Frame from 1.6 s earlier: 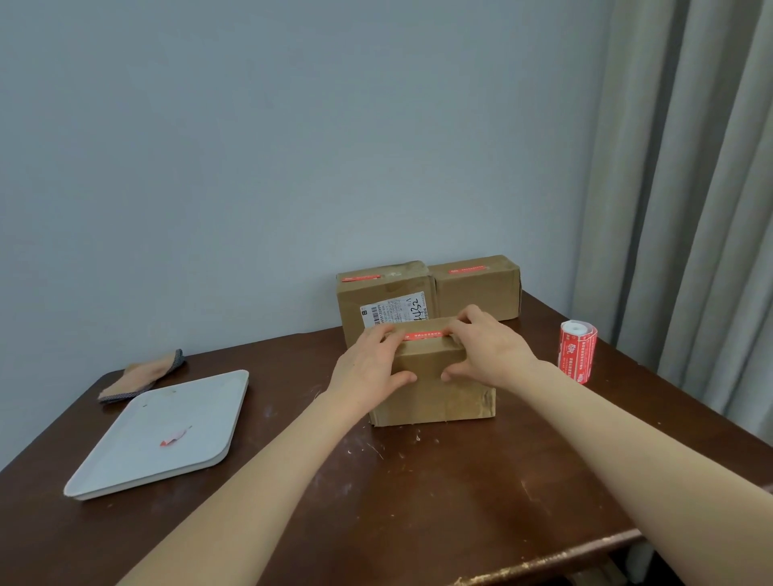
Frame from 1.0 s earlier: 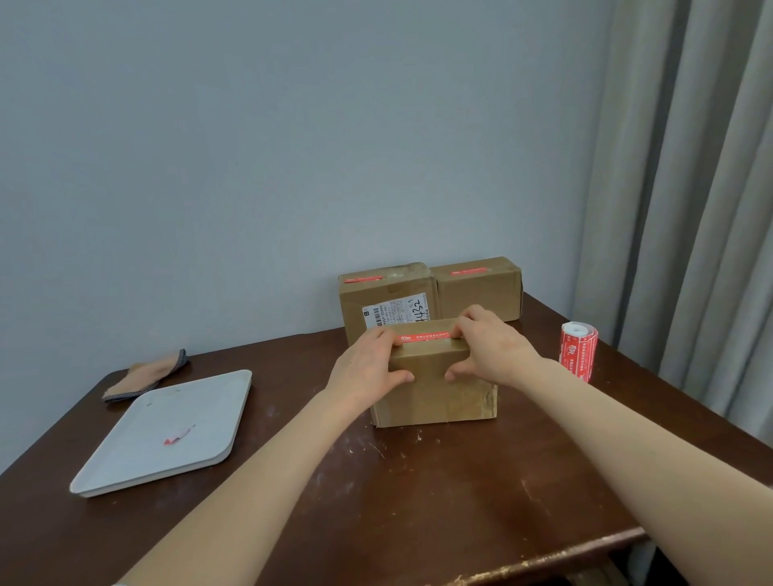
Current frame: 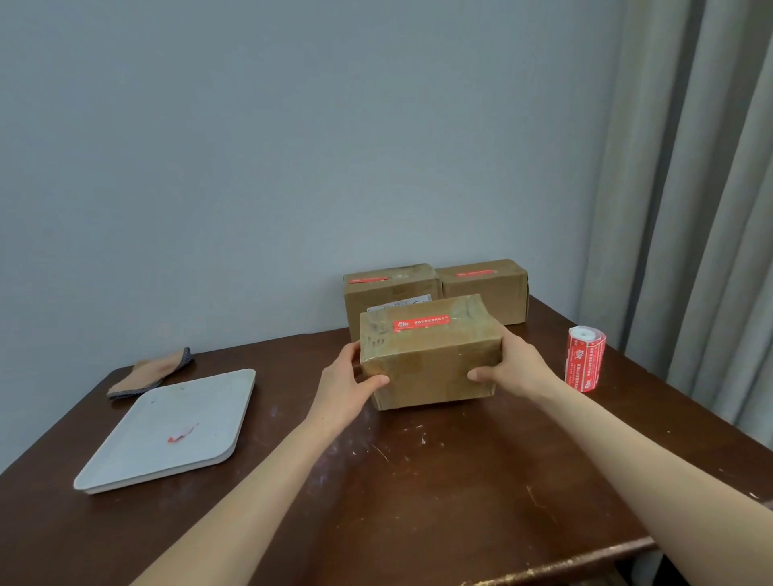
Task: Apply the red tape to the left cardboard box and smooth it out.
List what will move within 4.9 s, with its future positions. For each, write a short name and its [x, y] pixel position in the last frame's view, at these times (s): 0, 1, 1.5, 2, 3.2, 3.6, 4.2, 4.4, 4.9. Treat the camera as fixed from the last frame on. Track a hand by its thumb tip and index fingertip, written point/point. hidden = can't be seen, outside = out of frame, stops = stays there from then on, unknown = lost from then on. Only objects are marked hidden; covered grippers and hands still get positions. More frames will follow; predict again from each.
small cardboard box with red tape: [430, 353] [424, 347] [413, 343] [370, 340] [278, 314] [279, 325] stops
left hand: [387, 374]/[366, 338] [379, 293]/[382, 318] [368, 285]/[372, 312] [319, 285]/[327, 310] [235, 291]/[233, 296] [248, 303]/[227, 310] [353, 284]/[347, 258] [365, 292]/[357, 270] [372, 295]/[382, 271]
right hand: [471, 373]/[481, 313] [461, 311]/[470, 348] [453, 308]/[459, 344] [415, 306]/[417, 338] [316, 325]/[327, 312] [309, 329]/[313, 317] [423, 293]/[434, 267] [417, 297]/[424, 269] [419, 296]/[426, 270]

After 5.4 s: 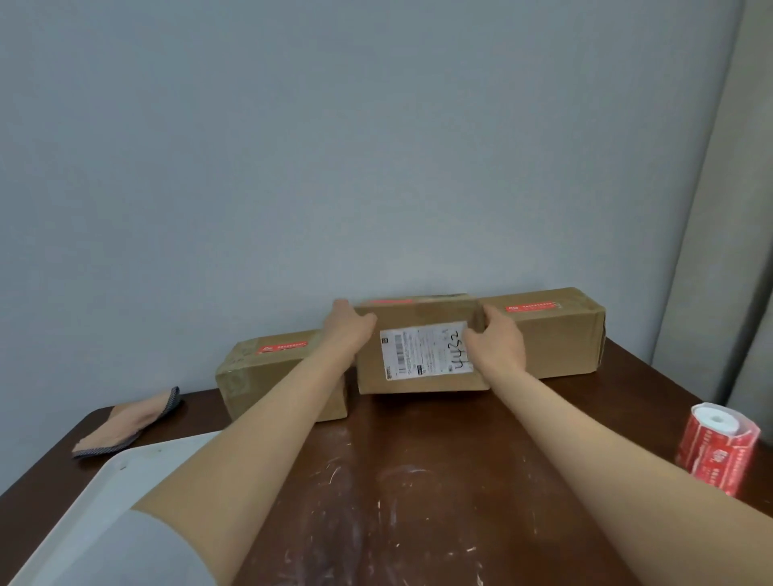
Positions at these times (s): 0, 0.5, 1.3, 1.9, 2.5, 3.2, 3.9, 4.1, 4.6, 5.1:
cardboard box with white shipping label: [419, 344] [417, 333] [422, 327] [407, 359] stops
plain cardboard box with red tape: [545, 333] [545, 333] [545, 333] [545, 333] [538, 338] [540, 336] [544, 311] [546, 310] [542, 337] [546, 341]
left hand: [366, 315]/[345, 301] [350, 271]/[354, 279] [364, 277]/[366, 279] [368, 323]/[362, 325] [514, 316]/[494, 298] [511, 321]/[497, 319] [493, 267]/[485, 273] [502, 279]/[499, 278] [515, 341]/[503, 337] [427, 341]/[427, 306]
right hand: [467, 329]/[475, 310] [484, 295]/[490, 278] [498, 316]/[495, 292] [463, 360]/[471, 329] [571, 326]/[583, 308] [589, 320]/[593, 303] [617, 293]/[606, 274] [616, 303]/[594, 289] [588, 338]/[590, 317] [532, 340]/[529, 305]

